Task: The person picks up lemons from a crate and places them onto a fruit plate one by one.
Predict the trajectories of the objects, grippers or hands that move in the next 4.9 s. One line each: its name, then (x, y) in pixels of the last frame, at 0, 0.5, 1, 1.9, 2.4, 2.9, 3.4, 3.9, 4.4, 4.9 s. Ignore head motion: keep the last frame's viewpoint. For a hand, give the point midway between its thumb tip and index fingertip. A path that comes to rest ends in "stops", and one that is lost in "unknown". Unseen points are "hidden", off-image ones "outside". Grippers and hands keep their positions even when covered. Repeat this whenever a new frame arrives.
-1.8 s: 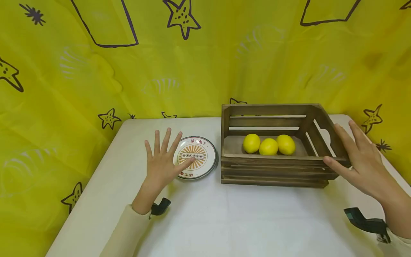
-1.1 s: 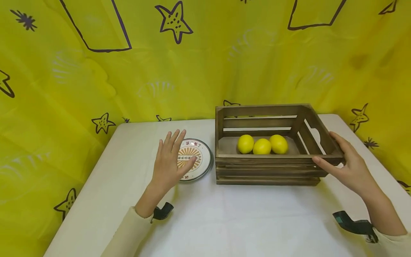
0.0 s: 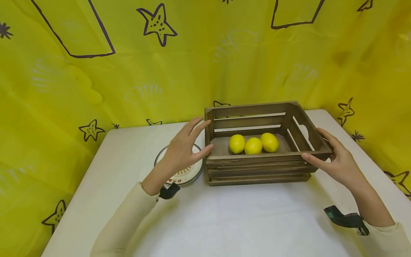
left hand: (214, 134) (223, 131) (233, 136) (241, 136) (245, 139) (245, 141) (244, 144) (243, 146) (241, 147) (240, 152)

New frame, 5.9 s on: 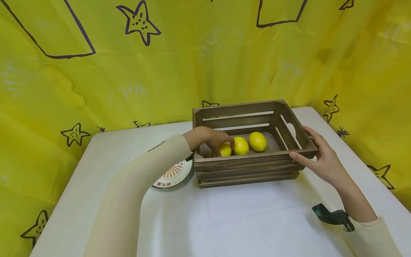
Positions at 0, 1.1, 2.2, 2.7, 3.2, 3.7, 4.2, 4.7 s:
yellow lemon: (224, 149) (226, 144) (222, 135) (222, 127) (220, 125) (216, 124) (207, 122) (198, 123)
left hand: (230, 155) (233, 148) (230, 137) (230, 130) (229, 127) (224, 125) (215, 125) (205, 126)

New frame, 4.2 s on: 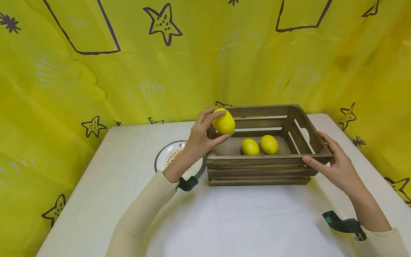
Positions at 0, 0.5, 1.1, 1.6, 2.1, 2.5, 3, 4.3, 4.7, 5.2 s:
yellow lemon: (223, 122) (215, 122) (200, 126) (190, 131) (188, 135) (189, 136) (188, 139) (187, 150) stops
left hand: (230, 125) (221, 126) (205, 129) (195, 132) (193, 136) (193, 137) (192, 138) (193, 148) stops

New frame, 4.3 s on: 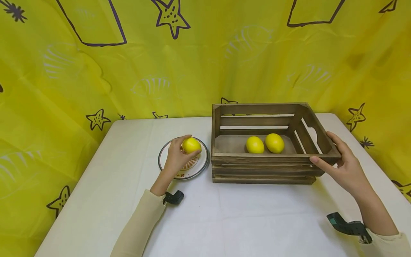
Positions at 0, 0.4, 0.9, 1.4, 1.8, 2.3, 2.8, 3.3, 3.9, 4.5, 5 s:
left hand: (198, 144) (198, 146) (198, 145) (198, 145) (199, 142) (204, 133) (218, 124) (234, 125) (245, 123) (258, 121) (272, 114)

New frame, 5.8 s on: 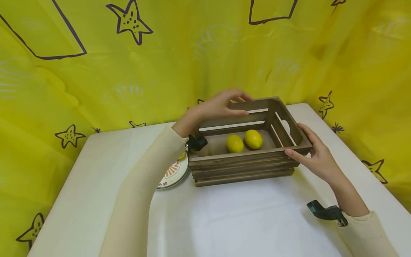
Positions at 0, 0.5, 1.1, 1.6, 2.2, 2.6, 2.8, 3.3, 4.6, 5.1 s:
yellow lemon: (253, 139) (253, 139) (253, 139) (253, 139) (253, 139) (254, 140) (253, 140) (251, 141) (255, 135) (261, 126)
left hand: (253, 108) (266, 110) (271, 117) (265, 126) (265, 132) (263, 139) (261, 141) (260, 143) (264, 137) (270, 128)

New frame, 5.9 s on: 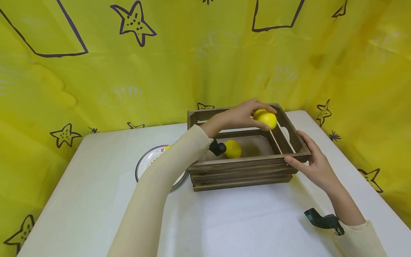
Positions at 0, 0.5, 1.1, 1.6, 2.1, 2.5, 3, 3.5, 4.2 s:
yellow lemon: (266, 120) (268, 120) (269, 126) (258, 126) (242, 133) (223, 131) (186, 128) (166, 139) (154, 157)
left hand: (277, 121) (279, 121) (280, 127) (268, 129) (251, 139) (231, 137) (193, 133) (171, 141) (160, 159)

